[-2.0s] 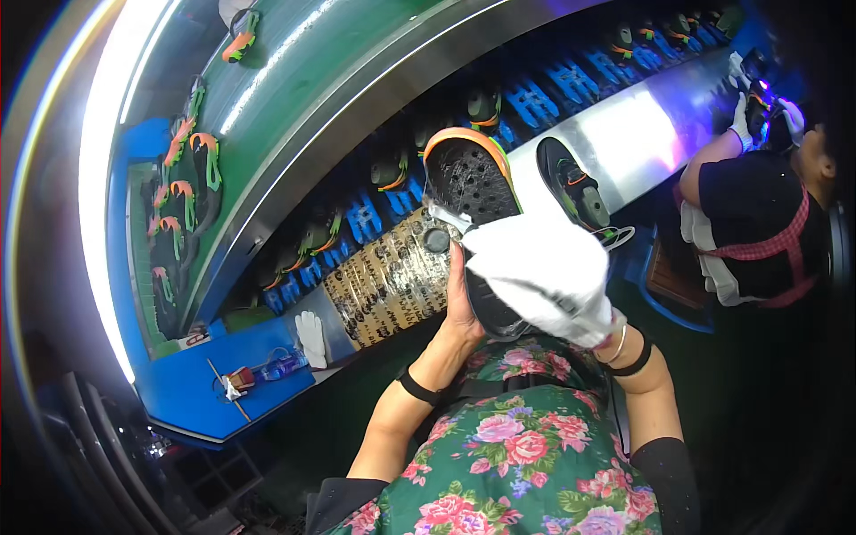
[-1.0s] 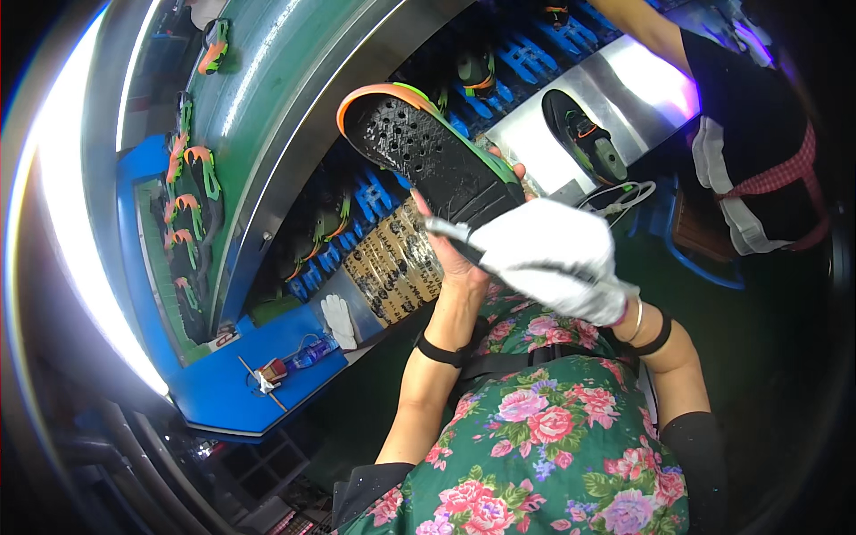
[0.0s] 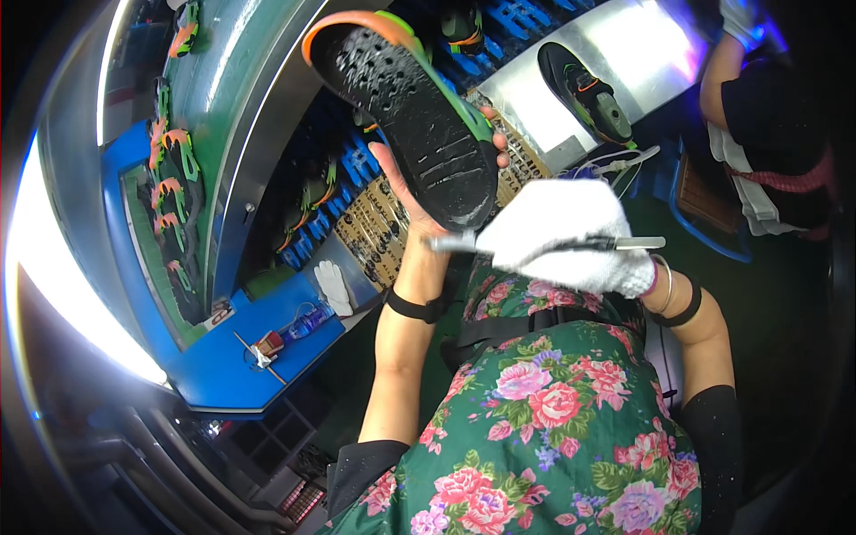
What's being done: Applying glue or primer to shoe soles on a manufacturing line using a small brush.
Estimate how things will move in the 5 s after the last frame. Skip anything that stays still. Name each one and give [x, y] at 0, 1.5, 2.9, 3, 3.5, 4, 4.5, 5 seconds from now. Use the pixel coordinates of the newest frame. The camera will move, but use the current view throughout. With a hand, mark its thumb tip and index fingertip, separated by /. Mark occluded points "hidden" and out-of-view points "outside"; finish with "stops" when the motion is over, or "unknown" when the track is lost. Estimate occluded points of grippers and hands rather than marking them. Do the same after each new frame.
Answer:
small glue brush with tube: [488, 243] [493, 243] [539, 183] [541, 182] [554, 166] [539, 177] [512, 178] [476, 88]
black sole with orange heel: [415, 120] [473, 146] [221, 62] stops
black sole with orange heel: hidden hidden outside outside outside [492, 251] [487, 214] [491, 175]
left hand: [357, 148]/[455, 96] [422, 150]/[488, 133] [212, 98]/[271, 32] [218, 29]/outside [226, 74]/[221, 83] [438, 163]/[461, 162] [412, 203]/[512, 185] [410, 180]/[471, 128]
right hand: [515, 264]/[503, 256] [524, 272]/[506, 267] [547, 184]/[536, 173] [550, 182]/[539, 170] [571, 169]/[564, 157] [564, 190]/[564, 181] [541, 197]/[525, 175] [512, 169]/[489, 141]

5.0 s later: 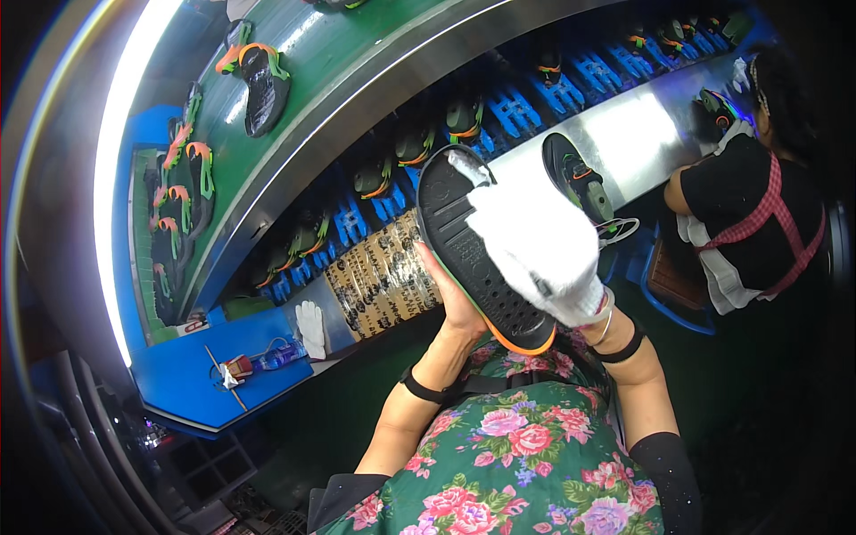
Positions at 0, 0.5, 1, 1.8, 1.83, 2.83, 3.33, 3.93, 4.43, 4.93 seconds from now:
small glue brush with tube: [481, 181] [451, 218] [479, 191] [484, 236] [481, 244] [502, 248] [509, 251] [514, 257] [520, 255] [514, 292]
black sole with orange heel: [479, 250] [473, 226] [469, 229] [465, 203] [464, 202] [448, 176] [446, 170] [460, 165] [475, 169] [509, 190]
left hand: [409, 243]/[467, 207] [414, 234]/[459, 202] [409, 219]/[448, 191] [397, 211]/[486, 200] [396, 212]/[488, 204] [359, 206]/[465, 164] [358, 216]/[472, 171] [358, 205]/[469, 145] [379, 188]/[481, 142] [418, 167]/[518, 177]
right hand: [497, 249]/[484, 225] [493, 266]/[472, 246] [510, 246]/[497, 224] [510, 280]/[497, 262] [510, 286]/[496, 269] [529, 280]/[522, 265] [536, 284]/[532, 275] [538, 290]/[537, 277] [542, 280]/[542, 274] [546, 312]/[540, 304]

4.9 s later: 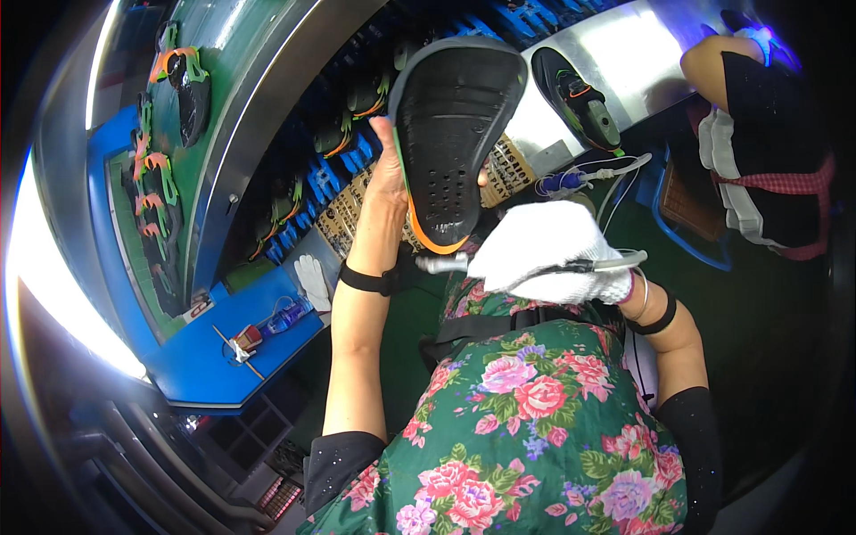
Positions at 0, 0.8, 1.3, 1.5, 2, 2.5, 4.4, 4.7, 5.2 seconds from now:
small glue brush with tube: [464, 263] [508, 162] [491, 166] [484, 129] [481, 110] [452, 157] [485, 218] [497, 202] [510, 181]
black sole with orange heel: [448, 136] [474, 159] [456, 152] [463, 150] [469, 152] [443, 103] [493, 107] [469, 109] [408, 139]
left hand: [343, 127]/[474, 112] [457, 152]/[490, 143] [394, 190]/[450, 146] [410, 165]/[488, 129] [427, 169]/[489, 142] [394, 145]/[478, 97] [424, 120]/[468, 112] [420, 128]/[473, 113] [359, 186]/[435, 129]
right hand: [507, 284]/[494, 279] [536, 183]/[525, 175] [520, 211]/[507, 195] [520, 185]/[500, 172] [519, 180]/[499, 154] [500, 204]/[485, 187] [523, 259]/[505, 255] [524, 221]/[514, 212] [539, 190]/[534, 178]

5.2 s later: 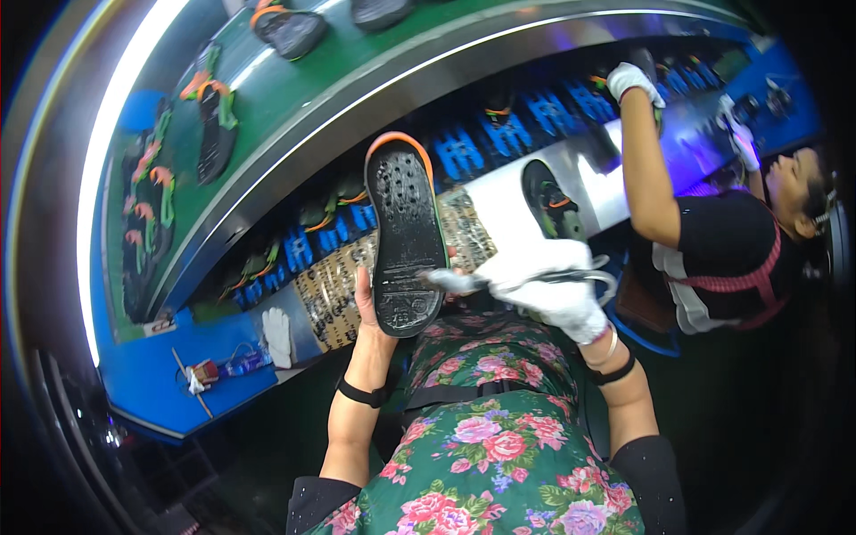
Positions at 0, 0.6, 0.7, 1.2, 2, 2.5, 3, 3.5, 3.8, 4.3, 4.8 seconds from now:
small glue brush with tube: [479, 282] [458, 290] [456, 292] [459, 291] [491, 286] [529, 251] [496, 291] [502, 277] [498, 231] [504, 235] [487, 268]
black sole with orange heel: [405, 237] [247, 121] [246, 121] [243, 118] [237, 113] stops
black sole with orange heel: [290, 29] [290, 29] [300, 23] outside outside [344, 245] [461, 336] [478, 311] [487, 298] [497, 286] [496, 260]
left hand: [351, 263]/[423, 226] [219, 125]/[271, 92] [219, 134]/[271, 94] [301, 57]/[289, 43] outside [236, 215]/[229, 192] [411, 255]/[450, 250] [399, 269]/[492, 271] [416, 267]/[478, 238] [426, 261]/[493, 238] [423, 261]/[502, 259]
right hand: [500, 292]/[498, 283] [470, 295]/[461, 285] [467, 296]/[458, 284] [466, 294]/[457, 284] [501, 289]/[494, 276] [547, 274]/[540, 260] [518, 305]/[515, 288] [519, 299]/[512, 280] [519, 295]/[505, 273] [525, 309]/[516, 279] [508, 326]/[499, 303]

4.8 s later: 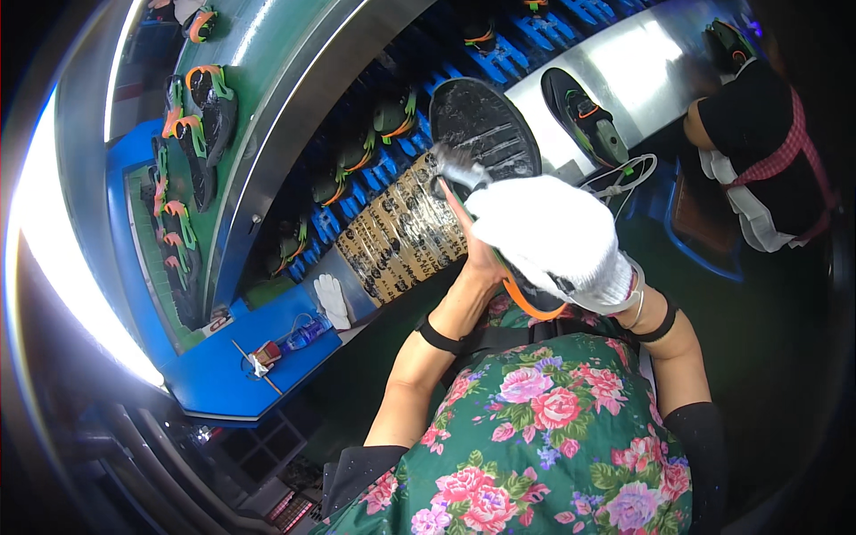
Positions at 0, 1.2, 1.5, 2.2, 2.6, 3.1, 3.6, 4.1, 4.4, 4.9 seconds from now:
small glue brush with tube: [479, 182] [498, 204] [508, 207] [512, 210] [520, 193] [517, 205] [532, 217] [527, 230] [531, 232] [533, 242]
black sole with orange heel: [498, 174] [442, 147] [435, 140] [439, 136] [446, 135] [451, 136] [445, 141] [438, 135] [443, 131] [454, 136]
left hand: [435, 194]/[520, 176] [370, 173]/[482, 133] [351, 170]/[478, 128] [351, 171]/[475, 126] [361, 167]/[493, 130] [379, 160]/[487, 118] [369, 169]/[483, 123] [354, 176]/[471, 107] [354, 178]/[484, 130] [369, 169]/[490, 120]
right hand: [520, 244]/[500, 219] [534, 258]/[514, 241] [543, 243]/[530, 227] [546, 256]/[534, 240] [552, 238]/[536, 224] [548, 253]/[534, 242] [559, 253]/[551, 238] [558, 268]/[552, 259] [561, 272]/[551, 263] [563, 264]/[560, 258]

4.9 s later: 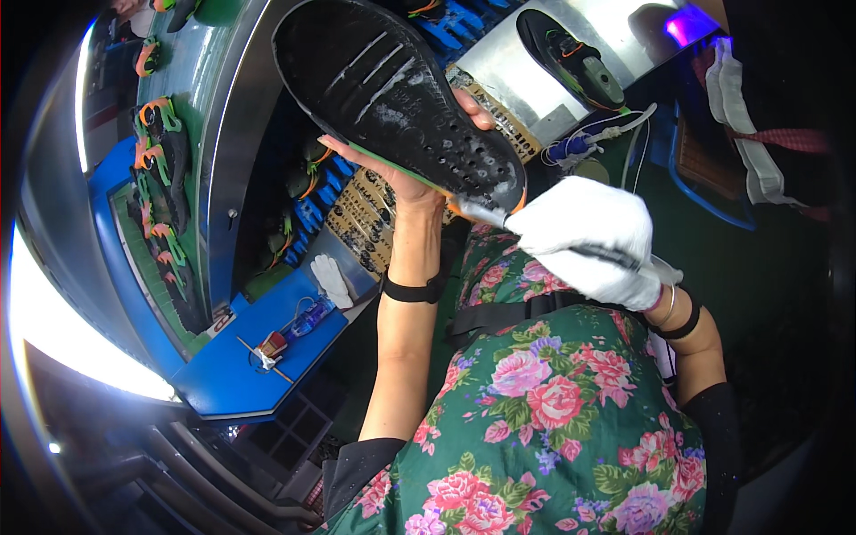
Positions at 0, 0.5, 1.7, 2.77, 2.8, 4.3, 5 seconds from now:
small glue brush with tube: [503, 221] [495, 238] [493, 186] [490, 160] [490, 160] [445, 128] [458, 136]
black sole with orange heel: [399, 104] [473, 123] [486, 144] [470, 135] [470, 131] [434, 105] [393, 83]
left hand: [312, 159]/[438, 78] [359, 101]/[500, 96] [415, 95]/[504, 102] [416, 149]/[465, 129] [400, 145]/[460, 122] [396, 136]/[461, 75] [358, 111]/[445, 37]
right hand: [543, 245]/[537, 239] [547, 283]/[527, 276] [521, 185]/[503, 171] [531, 193]/[512, 177] [534, 192]/[519, 176] [503, 181]/[475, 164] [505, 195]/[472, 185]

